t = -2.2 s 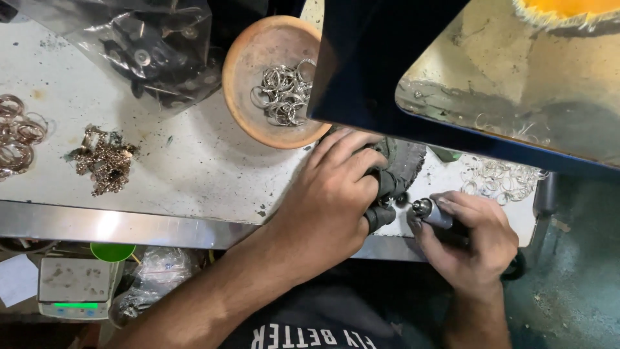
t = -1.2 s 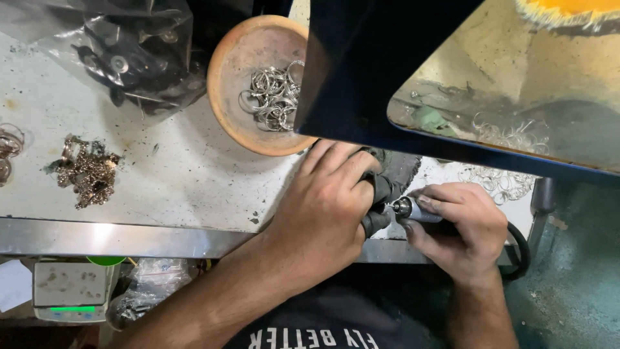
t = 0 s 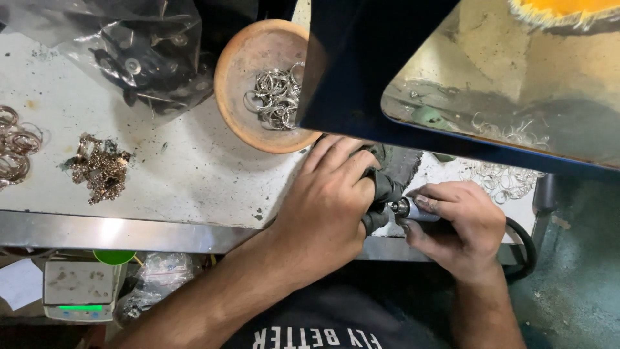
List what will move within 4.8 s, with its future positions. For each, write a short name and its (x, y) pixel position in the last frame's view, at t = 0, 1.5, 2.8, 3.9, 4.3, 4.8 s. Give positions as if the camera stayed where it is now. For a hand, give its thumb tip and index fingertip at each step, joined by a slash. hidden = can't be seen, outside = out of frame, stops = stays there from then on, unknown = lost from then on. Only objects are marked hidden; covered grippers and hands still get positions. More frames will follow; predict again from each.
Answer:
rotary tool handpiece: (420, 210) (474, 206) (424, 210) (451, 194) (468, 197) (444, 212)
left hand: (341, 202)/(356, 200) (360, 205)/(362, 202) (369, 200)/(362, 206) (345, 204)/(358, 204) (339, 203)/(355, 205) (338, 202)/(358, 203)
right hand: (403, 219)/(420, 203) (447, 209)/(484, 200) (397, 216)/(421, 197) (391, 201)/(460, 172) (451, 194)/(480, 182) (430, 216)/(449, 200)

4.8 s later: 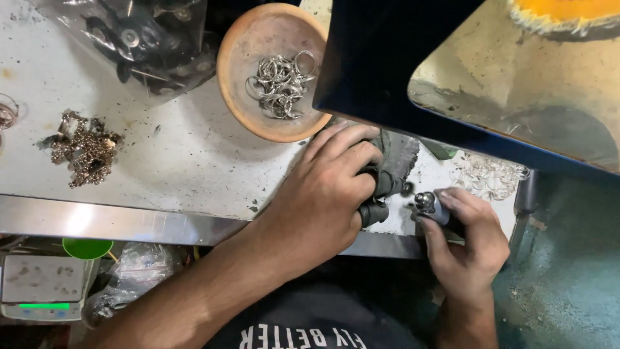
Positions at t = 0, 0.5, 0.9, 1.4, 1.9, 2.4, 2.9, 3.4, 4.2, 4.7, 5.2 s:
rotary tool handpiece: (439, 210) (418, 204) (420, 204) (419, 206) (419, 205) (420, 207) (468, 192) (455, 191) (423, 204) stops
right hand: (425, 214)/(445, 199) (394, 214)/(417, 194) (395, 212)/(417, 193) (395, 213)/(416, 194) (394, 212)/(417, 194) (395, 214)/(417, 194) (428, 193)/(484, 170) (398, 199)/(469, 165) (398, 210)/(423, 194) stops

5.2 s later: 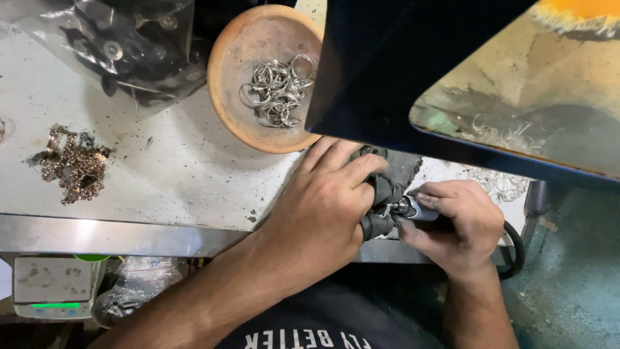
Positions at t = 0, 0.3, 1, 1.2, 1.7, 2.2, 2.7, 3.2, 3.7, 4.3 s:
rotary tool handpiece: (424, 210) (425, 208) (428, 209) (425, 209) (480, 214) (477, 208) (477, 207) (476, 207) (485, 218) (479, 219)
silver ring: (383, 210) (384, 209) (382, 210) (383, 208) (387, 207) (395, 206) (391, 209) (393, 205) hidden hidden
left hand: (349, 206)/(364, 205) (344, 207)/(361, 207) (343, 205)/(358, 207) (340, 206)/(357, 208) (347, 205)/(360, 206) (353, 211)/(363, 203) (360, 212)/(355, 216) (388, 214)/(362, 205) (421, 262)/(413, 202) (329, 180)/(298, 133)
right hand: (396, 216)/(422, 202) (397, 215)/(424, 200) (401, 217)/(433, 203) (397, 217)/(422, 201) (446, 214)/(497, 202) (444, 207)/(488, 203) (448, 205)/(487, 201) (443, 200)/(486, 198) (464, 210)/(495, 204) (455, 223)/(483, 195)

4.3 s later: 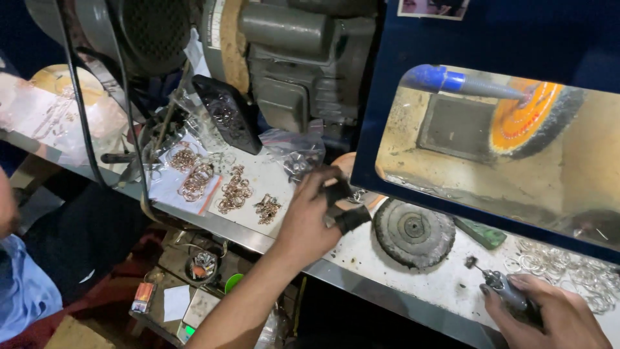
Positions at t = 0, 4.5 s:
rotary tool handpiece: (510, 294) outside
left hand: (362, 217)/(350, 193) (344, 305)/(354, 287)
right hand: (484, 292)/(512, 274) outside/(490, 340)

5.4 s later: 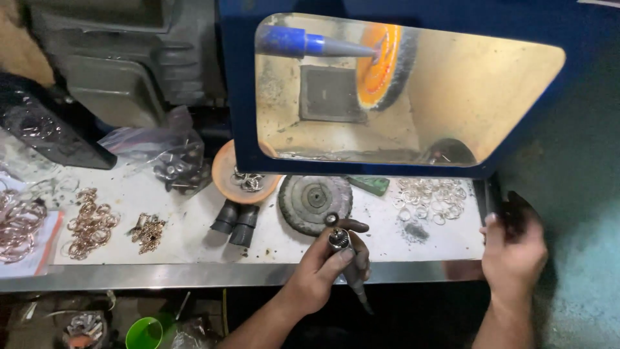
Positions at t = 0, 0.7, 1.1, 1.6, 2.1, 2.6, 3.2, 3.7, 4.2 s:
rotary tool handpiece: (349, 264) (337, 258) (340, 264) (352, 265) (346, 262) (349, 271) (330, 262) (356, 272) (360, 285)
black-handled chuck key: (492, 202) (387, 242) (360, 236) (386, 257) (377, 260) (434, 264) (465, 260) (452, 273) (475, 254)
left hand: (350, 250)/(365, 231) (314, 232)/(342, 230) (314, 228)/(348, 236) (353, 252)/(359, 249) (348, 241)/(358, 228) (342, 239)/(358, 254) (325, 237)/(336, 247) (357, 243)/(359, 263) (372, 264)/(363, 291)
right hand: (495, 218)/(516, 204) (383, 256)/(390, 232) (364, 248)/(369, 226) (386, 266)/(384, 243) (382, 261)/(384, 239) (383, 264)/(395, 264) (415, 275)/(412, 276) (418, 274)/(421, 273) (427, 288)/(421, 250)

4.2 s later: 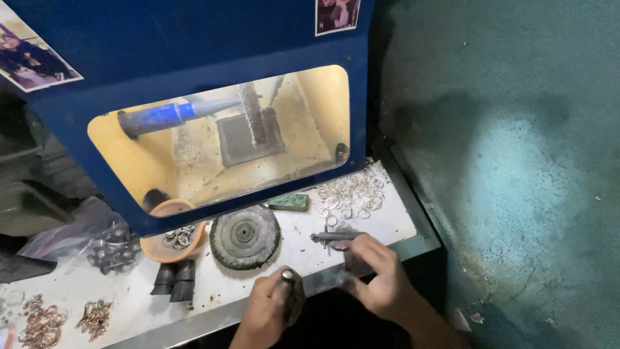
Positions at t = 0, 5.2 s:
clear zip bag of polishing bits: (99, 242) (301, 272)
left hand: (288, 276)/(298, 303) (255, 311)/(247, 247)
right hand: (337, 281)/(332, 248) (359, 258)/(335, 247)

